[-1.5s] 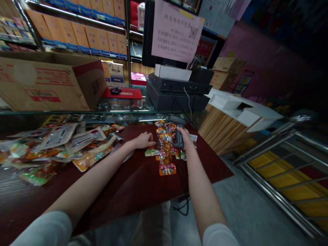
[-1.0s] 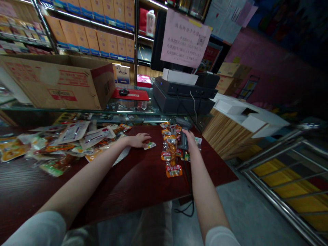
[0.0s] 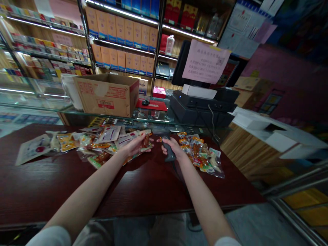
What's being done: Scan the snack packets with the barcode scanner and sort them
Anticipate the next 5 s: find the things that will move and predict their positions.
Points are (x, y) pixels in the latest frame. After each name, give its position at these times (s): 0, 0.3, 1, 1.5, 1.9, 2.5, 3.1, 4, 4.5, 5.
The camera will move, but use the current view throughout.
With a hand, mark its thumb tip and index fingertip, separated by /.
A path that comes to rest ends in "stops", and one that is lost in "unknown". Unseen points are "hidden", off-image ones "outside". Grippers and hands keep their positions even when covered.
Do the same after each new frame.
dark handheld barcode scanner: (168, 146) (169, 146) (168, 147) (194, 145) (198, 147) (203, 149) (177, 146) (181, 143) (212, 150) (197, 148)
green-edged brown snack packet: (146, 139) (144, 136) (142, 133) (129, 129) hidden hidden hidden hidden hidden hidden
orange snack packet with red label: (199, 159) (199, 159) (199, 159) (199, 159) (199, 159) (194, 157) (159, 140) (144, 143) (170, 166) (170, 166)
left hand: (145, 133)/(152, 136) (143, 131)/(149, 131) (142, 127)/(147, 129) (132, 128)/(123, 127) (174, 149)/(172, 140) (179, 149)/(173, 144) (151, 135)/(149, 131) (141, 132)/(139, 131) (167, 146)/(166, 140) (175, 151)/(174, 145)
right hand: (163, 139)/(162, 140) (164, 141)/(164, 141) (163, 143)/(164, 143) (189, 140)/(187, 141) unknown

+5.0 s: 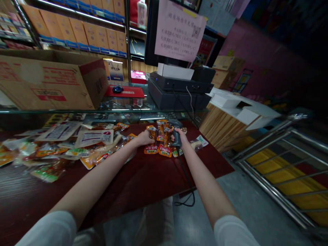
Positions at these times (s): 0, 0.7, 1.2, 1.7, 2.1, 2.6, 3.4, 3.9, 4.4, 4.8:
dark handheld barcode scanner: (176, 135) (167, 134) (171, 135) (192, 135) (189, 134) (177, 135) (184, 134) (185, 134) (183, 135) (182, 134)
orange snack packet with red label: (151, 139) (139, 131) (136, 133) (126, 132) (126, 132) (126, 132) (126, 132) (126, 132) hidden hidden
orange snack packet with red label: (166, 143) (166, 143) (166, 143) (166, 143) (162, 136) (158, 130) (133, 128) (138, 144) stops
orange snack packet with red label: (161, 131) (161, 131) (161, 131) (161, 131) (161, 131) (161, 131) (161, 131) (163, 128) (156, 124) (158, 122)
left hand: (154, 141)/(152, 135) (143, 137)/(139, 129) (138, 138)/(139, 128) (143, 137)/(142, 131) (159, 137)/(156, 132) (157, 132)/(155, 126) (146, 134)/(142, 130) (163, 137)/(160, 127) (150, 127)/(149, 124) (156, 127)/(157, 120)
right hand: (174, 128)/(170, 131) (162, 131)/(161, 130) (166, 130)/(166, 131) (190, 127)/(187, 128) (186, 128)/(183, 130) (172, 131)/(171, 132) (181, 128)/(179, 130) (181, 128)/(179, 130) (179, 129)/(178, 131) (178, 129)/(177, 130)

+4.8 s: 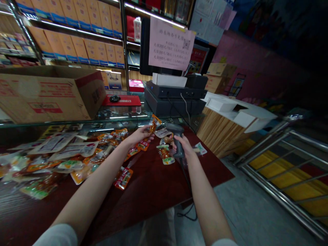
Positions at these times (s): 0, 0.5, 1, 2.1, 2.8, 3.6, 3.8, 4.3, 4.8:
dark handheld barcode scanner: (178, 141) (179, 142) (185, 140) (172, 143) (190, 141) (178, 137) (176, 140) (178, 141) (174, 142)
orange snack packet with red label: (150, 131) (148, 134) (139, 141) (134, 149) stops
white flat snack packet: (163, 133) (163, 133) (163, 133) (146, 135) (124, 134) (117, 140) stops
green-edged brown snack packet: (166, 154) (166, 154) (166, 154) (166, 154) (166, 154) (150, 131) (147, 129) (141, 130) (143, 133)
left hand: (152, 135)/(153, 127) (145, 140)/(147, 136) (149, 133)/(145, 128) (147, 141)/(142, 135) (120, 140)/(121, 133) (151, 132)/(145, 129) (146, 131)/(142, 127) (138, 128)/(138, 125) (141, 128)/(148, 127)
right hand: (174, 136)/(173, 137) (174, 137)/(172, 137) (182, 135)/(181, 135) (167, 140)/(166, 142) (186, 136)/(186, 137) (175, 134)/(175, 134) (173, 138)/(171, 139) (175, 138)/(172, 139) (171, 141)/(169, 141)

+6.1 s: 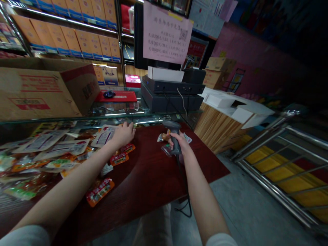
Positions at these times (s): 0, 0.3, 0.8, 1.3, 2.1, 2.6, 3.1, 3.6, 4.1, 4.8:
dark handheld barcode scanner: (174, 137) (180, 136) (182, 136) (176, 138) (168, 140) (171, 138) (178, 136) (186, 137) (183, 137) (166, 141)
green-edged brown snack packet: (128, 128) (123, 138) stops
small clear packet of brown meat: (163, 137) (163, 137) (168, 137) (153, 130) (146, 129) (123, 132) (127, 136) stops
small clear packet of brown meat: (176, 133) (176, 133) (176, 133) (176, 133) (176, 133) (176, 133) (176, 133) (178, 132) (173, 134) (139, 132)
left hand: (138, 132)/(136, 128) (132, 127)/(130, 128) (167, 143)/(166, 137) (152, 136)/(151, 126) (149, 135)/(147, 126) (128, 135)/(126, 129) (136, 136)/(131, 134) (173, 135)/(172, 127) (166, 140)/(165, 134) (138, 136)/(138, 128)
right hand: (170, 133)/(169, 134) (177, 131)/(177, 132) (178, 132)/(177, 133) (171, 135)/(169, 135) (162, 141)/(164, 138) (166, 137)/(167, 136) (173, 133)/(174, 134) (180, 134)/(182, 134) (177, 134)/(179, 134) (163, 142)/(162, 139)

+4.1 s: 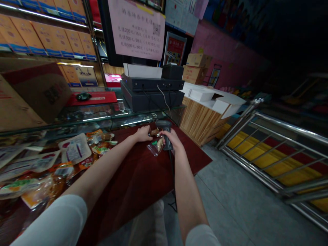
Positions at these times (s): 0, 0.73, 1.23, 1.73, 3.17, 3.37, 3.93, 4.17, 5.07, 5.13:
dark handheld barcode scanner: (167, 133) (148, 141) (148, 141) (165, 136) (156, 135) (155, 135) (152, 138) (151, 138) (108, 143) (101, 145)
small clear packet of brown meat: (154, 133) (115, 135) (115, 135) (71, 144) (72, 148) stops
clear packet with pale chicken foot: (158, 145) (158, 145) (158, 145) (158, 145) (104, 129) (105, 130) (119, 137) (122, 136) (116, 138) (116, 138)
left hand: (151, 139)/(150, 132) (120, 139)/(119, 130) (120, 140)/(118, 130) (79, 141)/(63, 138) (102, 128)/(122, 130) (108, 135)/(121, 132) (117, 142)/(126, 142) (118, 143)/(128, 141) (106, 139)/(115, 141) (97, 140)/(108, 140)
right hand: (160, 132)/(162, 131) (144, 141)/(144, 139) (143, 143)/(144, 139) (160, 135)/(160, 137) (154, 134)/(151, 132) (152, 134)/(150, 133) (147, 138)/(146, 137) (145, 139)/(146, 139) (100, 152)/(109, 138) (89, 158)/(99, 139)

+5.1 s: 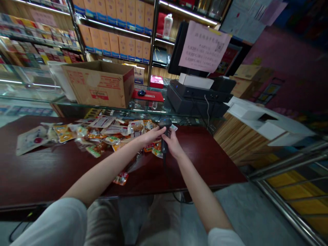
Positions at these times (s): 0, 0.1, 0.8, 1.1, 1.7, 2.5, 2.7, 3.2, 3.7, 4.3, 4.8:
dark handheld barcode scanner: (165, 131) (160, 131) (133, 141) (130, 139) (121, 132) (118, 132) (118, 132) (119, 135) (119, 135) (119, 135) (113, 127)
clear packet with pale chicken foot: (172, 129) (172, 129) (164, 133) (159, 130) (143, 134) (150, 134) (157, 134) (148, 129) (145, 130) (153, 127) (186, 134)
left hand: (167, 127)/(169, 131) (161, 127)/(164, 129) (135, 134)/(138, 142) unknown
right hand: (160, 135)/(164, 127) (153, 136)/(158, 126) (157, 137)/(161, 133) (148, 135)/(152, 128) (139, 135)/(143, 132) (146, 130)/(148, 127) (152, 129)/(158, 125) (146, 132)/(149, 125) (148, 133)/(145, 125) (156, 131)/(157, 122) (187, 133)/(190, 132)

